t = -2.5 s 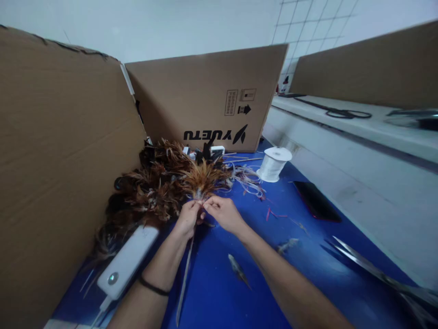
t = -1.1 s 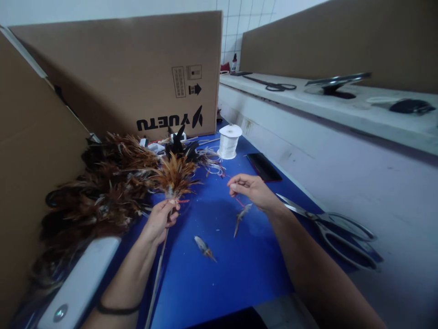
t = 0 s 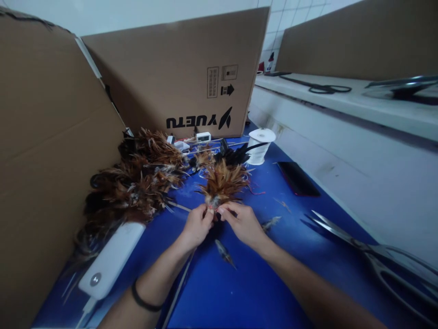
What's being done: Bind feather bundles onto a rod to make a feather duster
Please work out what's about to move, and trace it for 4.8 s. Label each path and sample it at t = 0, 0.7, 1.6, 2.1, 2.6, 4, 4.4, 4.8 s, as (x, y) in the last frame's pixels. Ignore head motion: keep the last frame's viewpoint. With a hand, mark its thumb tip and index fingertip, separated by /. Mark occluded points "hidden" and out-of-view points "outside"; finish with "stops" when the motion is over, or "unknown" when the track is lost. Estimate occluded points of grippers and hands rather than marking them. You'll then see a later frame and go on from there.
feather duster on a rod: (221, 186) (222, 187) (231, 187) (229, 187) (226, 185) (184, 170) (179, 171) (180, 172)
white ribbon strip: hidden hidden hidden hidden hidden hidden (214, 174) (222, 200)
left hand: (216, 208)/(215, 217) (214, 213)/(217, 220) (217, 215)/(224, 221) (217, 210)/(220, 224) (211, 213)/(213, 222) (183, 193)/(184, 193) stops
right hand: (223, 208)/(221, 218) (220, 210)/(217, 219) (220, 210)/(218, 217) (218, 210)/(216, 216) (219, 215)/(211, 212) (229, 180)/(225, 178) (214, 181)/(214, 182) (237, 207)/(233, 211)

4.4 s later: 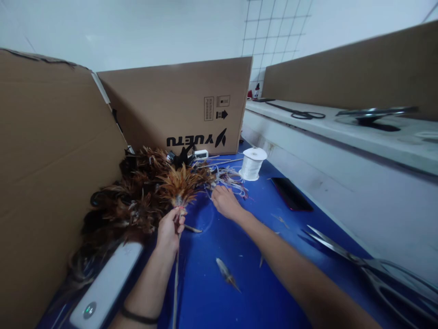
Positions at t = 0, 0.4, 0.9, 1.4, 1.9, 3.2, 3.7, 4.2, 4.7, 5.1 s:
feather duster on a rod: (180, 188) (182, 189) (187, 190) (190, 190) (194, 192) (196, 192) (198, 192) (202, 192) (206, 194) (208, 194)
white ribbon strip: (214, 190) (223, 216) (230, 243) (236, 245) (234, 243) (223, 245) (228, 246) (228, 249) (219, 255) (220, 254)
left hand: (180, 209)/(182, 208) (182, 209)/(184, 210) (188, 210)/(188, 212) (190, 212)/(191, 214) (193, 213)/(194, 215) (193, 214)/(195, 216) (195, 214)/(196, 216) (198, 214)/(199, 217) (201, 215)/(202, 219) (203, 218)/(201, 225)
right hand: (214, 197)/(213, 199) (237, 223)/(234, 228) (234, 230)/(231, 225) (245, 209)/(249, 210) (241, 227)/(239, 228) (212, 220)/(212, 213) (208, 216)/(211, 219) (207, 219)/(210, 218) (207, 220)/(199, 217) (205, 220)/(196, 218)

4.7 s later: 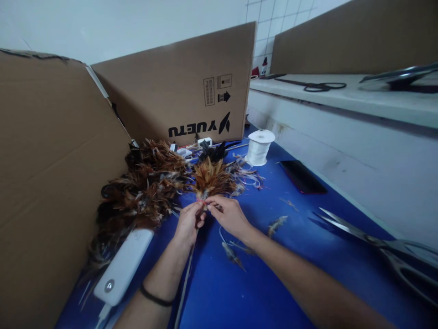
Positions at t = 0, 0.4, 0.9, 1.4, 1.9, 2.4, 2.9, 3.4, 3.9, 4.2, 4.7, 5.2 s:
feather duster on a rod: (209, 181) (211, 181) (213, 181) (210, 179) (211, 180) (212, 181) (215, 181) (225, 186) (241, 199) (233, 234) (215, 217) (216, 206)
white ribbon strip: (224, 239) (225, 238) (225, 238) (222, 232) (223, 233) (223, 232) (236, 219) (223, 214) (227, 230) (231, 242) (238, 270) (209, 253)
left hand: (205, 202)/(206, 206) (207, 205)/(206, 211) (206, 200)/(208, 210) (205, 200)/(207, 205) (207, 202)/(209, 207) (206, 201)/(207, 205) (208, 201)/(208, 204) (215, 209)/(217, 209) (223, 228)/(229, 231) (212, 247)/(221, 237) (185, 242)/(192, 231) (196, 236)/(198, 232)
right hand: (211, 207)/(203, 204) (209, 207)/(200, 205) (209, 207)/(202, 207) (210, 204)/(211, 202) (211, 205)/(215, 201) (213, 206)/(217, 199) (220, 207)/(218, 204) (235, 218)/(230, 221) (235, 225)/(238, 229) (248, 224)/(253, 229) (286, 298)/(294, 313) (211, 272)/(203, 243)

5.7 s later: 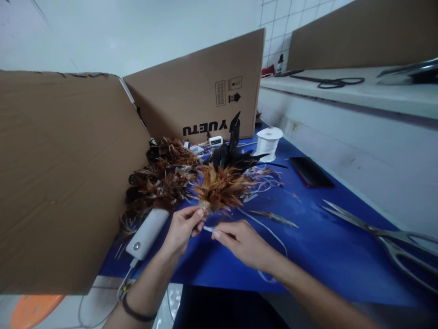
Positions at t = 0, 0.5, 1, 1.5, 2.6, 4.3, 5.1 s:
feather duster on a rod: (220, 190) (224, 194) (226, 196) (224, 196) (226, 199) (167, 174) (218, 190)
white ribbon strip: (211, 230) (274, 233) (273, 232) (273, 230) hidden (233, 221) (201, 228)
left hand: (205, 211)/(206, 214) (210, 215)/(212, 221) (212, 217)/(214, 225) (213, 217)/(214, 223) (210, 219)/(212, 220) (153, 196)/(157, 194) (192, 211)/(196, 213)
right hand: (217, 233)/(219, 247) (214, 222)/(217, 231) (213, 222)/(223, 227) (218, 223)/(221, 232) (227, 217)/(228, 223) unknown

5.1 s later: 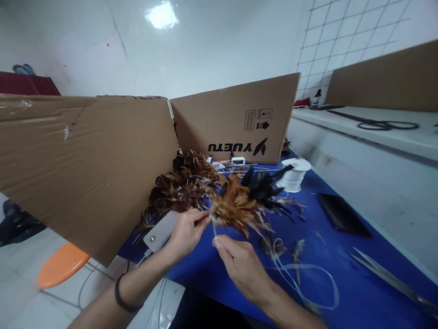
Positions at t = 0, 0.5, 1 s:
feather duster on a rod: (236, 205) (270, 278) (242, 220)
white ribbon strip: (216, 234) (228, 235) (247, 258)
left hand: (209, 217)/(212, 220) (221, 261)/(230, 260) (211, 228)/(214, 226)
right hand: (219, 241)/(218, 254) (229, 218)/(237, 224) (218, 260)/(224, 276)

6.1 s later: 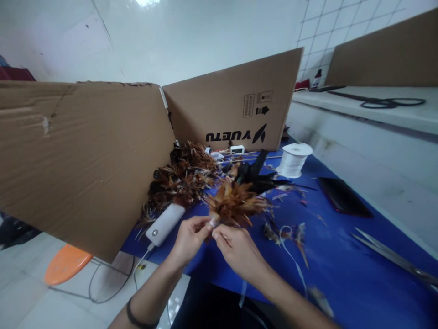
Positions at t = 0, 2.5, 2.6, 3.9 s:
feather duster on a rod: (233, 203) (226, 192) (221, 189) (233, 198)
white ribbon strip: (244, 291) (213, 237) (209, 243) (212, 247)
left hand: (215, 226)/(214, 222) (190, 220)/(191, 215) (189, 216)/(189, 213) (194, 228)/(197, 228)
right hand: (217, 232)/(213, 243) (225, 251)/(226, 261) (225, 269)/(231, 286) (217, 264)/(227, 276)

